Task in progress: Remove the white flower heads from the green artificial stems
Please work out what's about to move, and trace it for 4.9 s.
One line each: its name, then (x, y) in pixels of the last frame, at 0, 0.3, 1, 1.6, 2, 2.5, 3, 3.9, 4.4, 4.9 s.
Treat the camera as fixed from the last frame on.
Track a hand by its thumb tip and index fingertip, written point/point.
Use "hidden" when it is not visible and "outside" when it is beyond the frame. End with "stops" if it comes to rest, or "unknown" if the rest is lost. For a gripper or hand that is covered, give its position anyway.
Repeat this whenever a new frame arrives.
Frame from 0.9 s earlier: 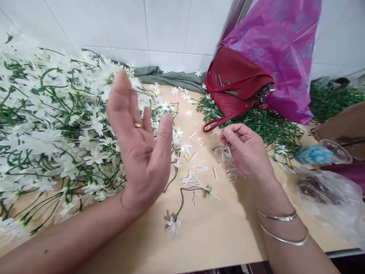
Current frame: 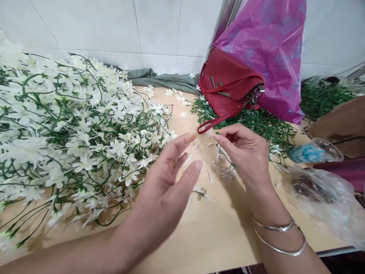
green branched artificial stem: (227, 160) (206, 156) (196, 162) (185, 150) (174, 139) (167, 130) (159, 129) (185, 162) (183, 154) (181, 156)
bunch of loose white flower heads: (178, 96) (178, 96) (178, 96) (178, 96) (178, 96) (180, 95) (164, 116) (198, 147) stops
left hand: (201, 163)/(203, 140) (204, 160)/(212, 161) (198, 161)/(199, 165) (187, 154)/(189, 154) (174, 141)/(178, 142) (166, 133)/(170, 133) (158, 132)/(161, 131) (184, 163)/(189, 164) (177, 158)/(184, 154) (177, 156)/(181, 160)
right hand: (213, 135)/(214, 136) (196, 152)/(200, 154) (204, 147)/(204, 150) (213, 149)/(206, 150) (203, 150)/(202, 154) (181, 96)/(180, 97) (161, 120)/(162, 121) (213, 142)/(215, 143) (195, 153)/(198, 154) (192, 155)/(195, 156)

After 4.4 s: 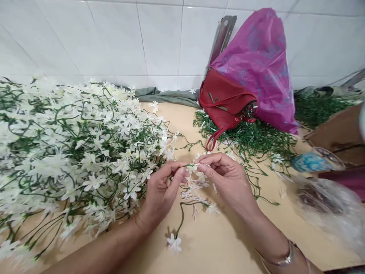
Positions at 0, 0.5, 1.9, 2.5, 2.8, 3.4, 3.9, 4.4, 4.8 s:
green branched artificial stem: (189, 166) (186, 167) (188, 170) (188, 170) (186, 170) (186, 168) (182, 170) (179, 169) (183, 170)
white flower head: hidden hidden hidden hidden hidden (198, 161) (189, 169) (185, 166) (188, 168)
left hand: (183, 169)/(189, 165) (183, 168)/(187, 172) (186, 170)/(188, 177) (185, 170)/(188, 177) (185, 170)/(187, 179) (179, 166)/(186, 169) (185, 168)/(187, 169) (181, 165)/(183, 167) (186, 168)/(188, 170)
right hand: (199, 165)/(202, 165) (197, 167)/(200, 167) (192, 169)/(193, 170) (192, 170)/(192, 175) (197, 162)/(198, 166) (201, 163)/(199, 161) (195, 164)/(194, 164) (192, 170)/(192, 173) (193, 167)/(194, 171)

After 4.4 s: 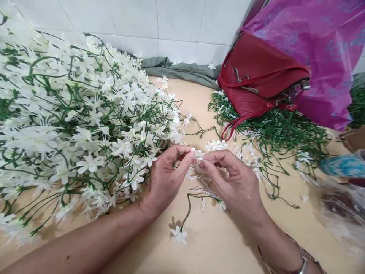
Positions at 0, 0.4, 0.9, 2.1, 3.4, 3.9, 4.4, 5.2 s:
green branched artificial stem: (189, 158) (195, 159) (198, 159) (202, 161) (199, 161) (199, 155) (194, 152) (190, 153)
white flower head: (197, 155) (200, 158) (205, 157) (210, 160) (207, 159) (207, 154) (194, 137) (188, 139)
left hand: (193, 153)/(194, 156) (198, 158)/(200, 160) (202, 160)/(205, 159) (203, 160)/(204, 164) (200, 158)/(201, 165) (196, 154)/(201, 146) (197, 158)/(203, 145) (195, 157)/(196, 154)
right hand: (205, 161)/(205, 164) (207, 157)/(208, 163) (208, 159)/(212, 158) (208, 160)/(211, 161) (204, 159)/(206, 160) (212, 157)/(215, 155) (219, 157)/(218, 160) (213, 160)/(205, 163)

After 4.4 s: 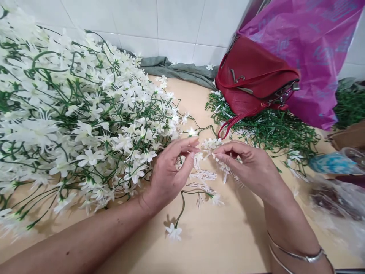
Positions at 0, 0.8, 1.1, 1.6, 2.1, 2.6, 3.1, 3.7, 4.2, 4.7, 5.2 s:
white flower head: (192, 133) (186, 135) (184, 136) (192, 138) (191, 139) (188, 137) (184, 136) (184, 132) (192, 134) (187, 135) (187, 134)
white flower head: hidden (197, 154) (198, 150) (204, 153) (204, 151) (205, 154) (203, 151) (205, 147) (206, 151) (203, 154) (203, 153)
left hand: (194, 154)/(200, 141) (193, 153)/(193, 150) (193, 149)/(195, 152) (198, 155)/(203, 156) (198, 156)/(203, 156) (201, 155)/(203, 153) (198, 154)/(199, 155) (199, 155)/(201, 156) (200, 158)/(203, 161) (198, 150)/(202, 151) (199, 152)/(199, 155)
right hand: (215, 154)/(214, 156) (210, 157)/(202, 159) (214, 152)/(215, 156) (202, 156)/(211, 149) (203, 153)/(205, 143) (205, 153)/(208, 156) (201, 152)/(206, 157) (206, 149)/(210, 148) (204, 152)/(205, 146) (205, 153)/(207, 156) (205, 153)/(211, 151)

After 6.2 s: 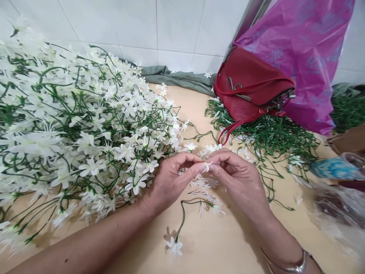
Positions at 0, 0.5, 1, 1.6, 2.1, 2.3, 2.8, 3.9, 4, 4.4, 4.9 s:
green branched artificial stem: (198, 164) (200, 153) (217, 157) (223, 160) (223, 169) (226, 166) (204, 160) (198, 175) stops
white flower head: (206, 167) (222, 155) (229, 157) (242, 161) (227, 171) (235, 176) (222, 162) (208, 166) (208, 166) (205, 166) (203, 163)
left hand: (204, 164)/(205, 166) (198, 155)/(200, 140) (206, 162)/(211, 132) (198, 159)/(207, 146) (208, 169)/(224, 155) (207, 166)/(216, 157) (196, 160)/(200, 159) (199, 163)/(202, 165) (199, 163)/(202, 166) (199, 164)/(199, 169) (200, 162)/(201, 166)
right hand: (205, 163)/(208, 165) (221, 152)/(222, 155) (202, 176)/(200, 178) (244, 159)/(239, 158) (227, 168)/(231, 169) (235, 170)/(238, 169) (223, 159)/(221, 162) (208, 164)/(209, 166) (208, 164)/(209, 165) (205, 164)/(207, 167) (205, 159)/(206, 162)

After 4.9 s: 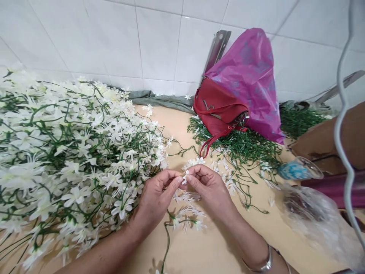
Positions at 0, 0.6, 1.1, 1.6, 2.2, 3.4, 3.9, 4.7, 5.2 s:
green branched artificial stem: (178, 193) (179, 192) (179, 193) (179, 197) (176, 196) (150, 220) hidden hidden hidden
left hand: (182, 177)/(185, 180) (182, 177)/(185, 180) (183, 178)/(186, 181) (183, 178)/(186, 177) (182, 179)/(183, 183) (141, 165)/(132, 133) (178, 186)/(187, 176) (183, 183)/(186, 180) (183, 181)/(181, 179)
right hand: (185, 174)/(188, 176) (184, 180)/(189, 181) (185, 178)/(190, 179) (186, 179)/(189, 177) (185, 180)/(188, 180) (204, 163)/(201, 159) (202, 166)/(198, 163) (190, 185)/(189, 183) (204, 175)/(204, 179)

